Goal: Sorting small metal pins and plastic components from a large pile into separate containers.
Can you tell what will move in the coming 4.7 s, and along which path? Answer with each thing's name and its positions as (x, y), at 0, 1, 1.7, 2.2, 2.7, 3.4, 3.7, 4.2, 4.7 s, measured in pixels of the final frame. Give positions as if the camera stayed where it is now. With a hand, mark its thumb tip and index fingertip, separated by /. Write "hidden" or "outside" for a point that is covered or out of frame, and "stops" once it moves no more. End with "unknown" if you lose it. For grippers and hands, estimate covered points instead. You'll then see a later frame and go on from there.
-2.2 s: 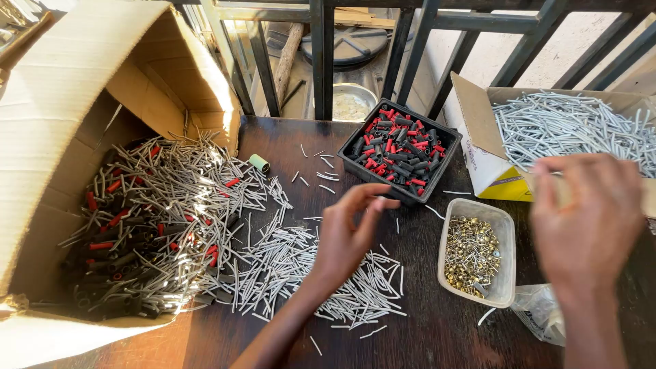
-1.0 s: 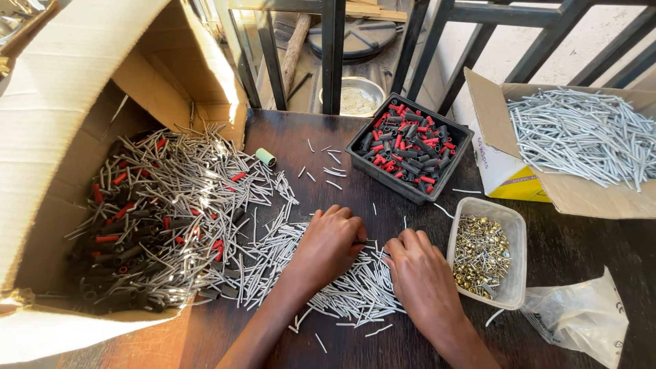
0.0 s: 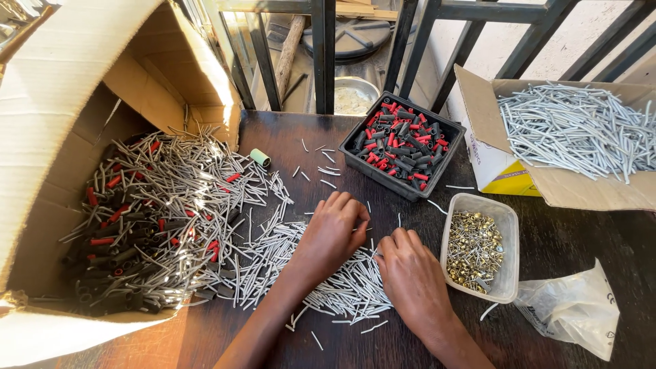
short white wire pieces: hidden (378, 251) (545, 211) hidden hidden hidden hidden hidden hidden
left hand: (366, 223)/(362, 220) (370, 218)/(363, 222) (491, 263)/(490, 247) (392, 193)/(396, 176) (330, 225)/(339, 220) (330, 231)/(327, 238) (345, 219)/(341, 223) (488, 232)/(481, 219) (369, 193)/(369, 187)
right hand: (376, 259)/(383, 256) (379, 258)/(384, 252) (552, 220)/(550, 210) (566, 154)/(563, 147) (395, 257)/(368, 239) (372, 259)/(374, 258) (374, 254)/(378, 253) (621, 154)/(622, 152) (469, 199)/(463, 197)

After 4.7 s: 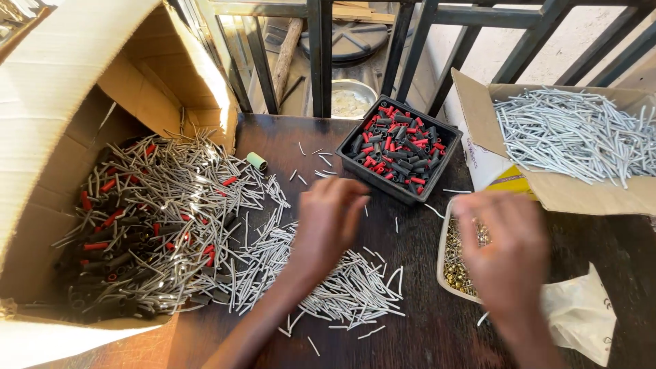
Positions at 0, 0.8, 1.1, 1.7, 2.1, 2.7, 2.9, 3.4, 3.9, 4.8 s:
short white wire pieces: hidden hidden (343, 228) (344, 229) (347, 236) (574, 138) hidden hidden hidden hidden
left hand: (364, 198)/(364, 192) (313, 234)/(309, 236) (320, 214)/(321, 218) (309, 235)/(307, 237) (318, 224)/(318, 223) (507, 262)/(496, 237) (436, 224)/(435, 217) (318, 223)/(317, 220) (321, 225)/(315, 225) (325, 221)/(321, 219)
right hand: (464, 205)/(457, 203) (336, 243)/(343, 243) (339, 244)/(343, 240) (340, 245)/(344, 242) (349, 239)/(352, 241) (576, 137)/(586, 127) (512, 167)/(509, 162) (349, 234)/(342, 227) (348, 237)/(346, 235) (389, 227)/(391, 227)

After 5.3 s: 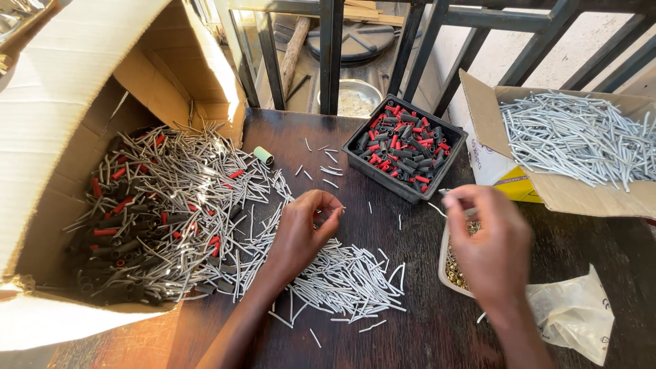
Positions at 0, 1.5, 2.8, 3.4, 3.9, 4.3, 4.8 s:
left hand: (339, 212)/(338, 214) (299, 202)/(297, 195) (307, 228)/(303, 232) (377, 248)/(375, 241) (495, 260)/(490, 231) (243, 196)/(238, 189) (241, 212)/(231, 213)
right hand: (452, 200)/(452, 198) (352, 227)/(345, 220) (335, 227)/(337, 218) (536, 128)/(540, 119) (605, 137)/(605, 136) (388, 178)/(389, 174) (264, 231)/(264, 228)

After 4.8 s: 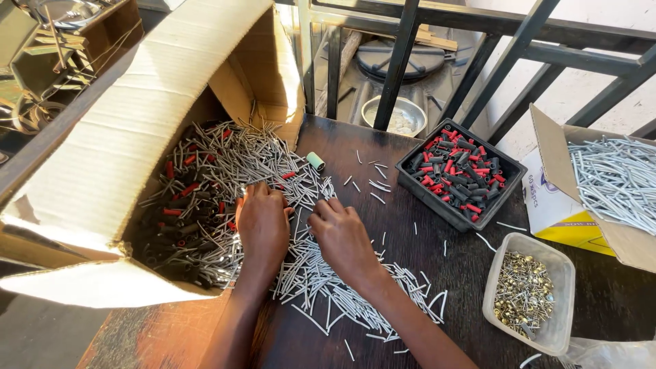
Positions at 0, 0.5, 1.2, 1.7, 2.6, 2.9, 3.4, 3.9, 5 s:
left hand: (292, 210)/(283, 209) (333, 207)/(321, 206) (470, 184)/(449, 167) (282, 229)/(279, 230) (335, 242)/(329, 232) (458, 162)/(452, 155) (377, 199)/(364, 199) (260, 274)/(263, 263) (316, 224)/(310, 222)
right hand: (312, 232)/(313, 228) (401, 232)/(401, 233) outside (371, 246)/(333, 227) (425, 203)/(426, 198) outside (588, 176)/(588, 178) (359, 244)/(348, 230) (349, 257)/(346, 248)

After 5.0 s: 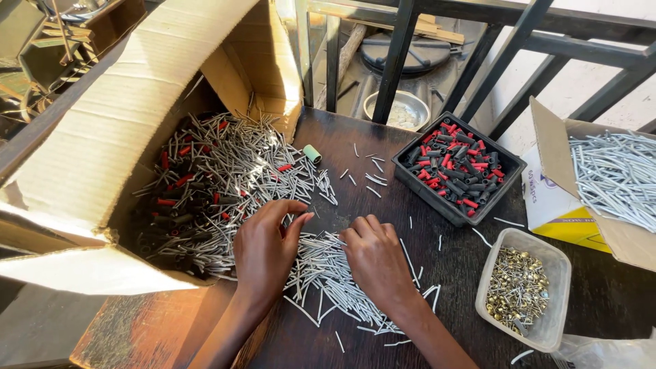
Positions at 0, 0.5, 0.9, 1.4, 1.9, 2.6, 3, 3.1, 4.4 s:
short white wire pieces: hidden (376, 235) outside hidden hidden hidden hidden hidden hidden
black plastic sleeve: hidden (357, 212) (406, 196) hidden hidden hidden hidden hidden hidden
left hand: (309, 215)/(303, 213) (364, 216)/(354, 208) (415, 204)/(402, 181) (455, 209)/(438, 176) (240, 273)/(257, 246) (250, 256)/(253, 249) (246, 253)/(257, 245) (253, 253)/(259, 245) (384, 186)/(382, 169)
right hand: (343, 248)/(341, 240) (380, 242)/(376, 233) outside (585, 183)/(581, 181) (348, 261)/(348, 239) (375, 252)/(381, 255) (395, 242)/(402, 250) (391, 242)/(398, 250) (550, 169)/(545, 161)

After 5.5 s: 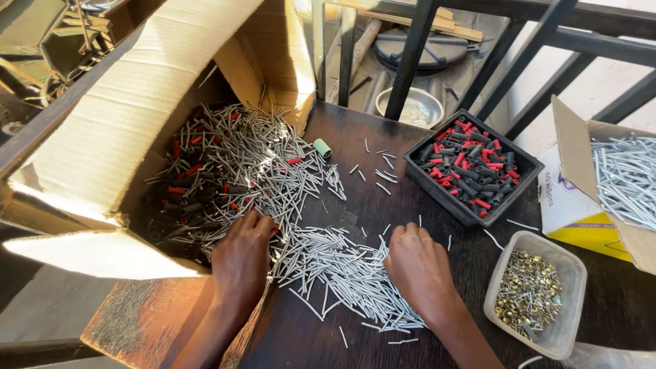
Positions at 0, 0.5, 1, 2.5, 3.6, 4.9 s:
red plastic sleeve: (275, 229) (390, 204) hidden hidden hidden hidden
bunch of white wire pieces: hidden hidden hidden hidden (336, 208) (370, 228)
left hand: (252, 246)/(266, 233) (391, 208)/(388, 204) (493, 150)/(503, 131) (310, 161)/(309, 155) (289, 157)/(289, 152) (344, 213)/(347, 209)
right hand: (392, 255)/(399, 246) (537, 197)/(537, 194) outside (433, 199)/(434, 197) (343, 213)/(350, 214) (377, 234)/(377, 230)

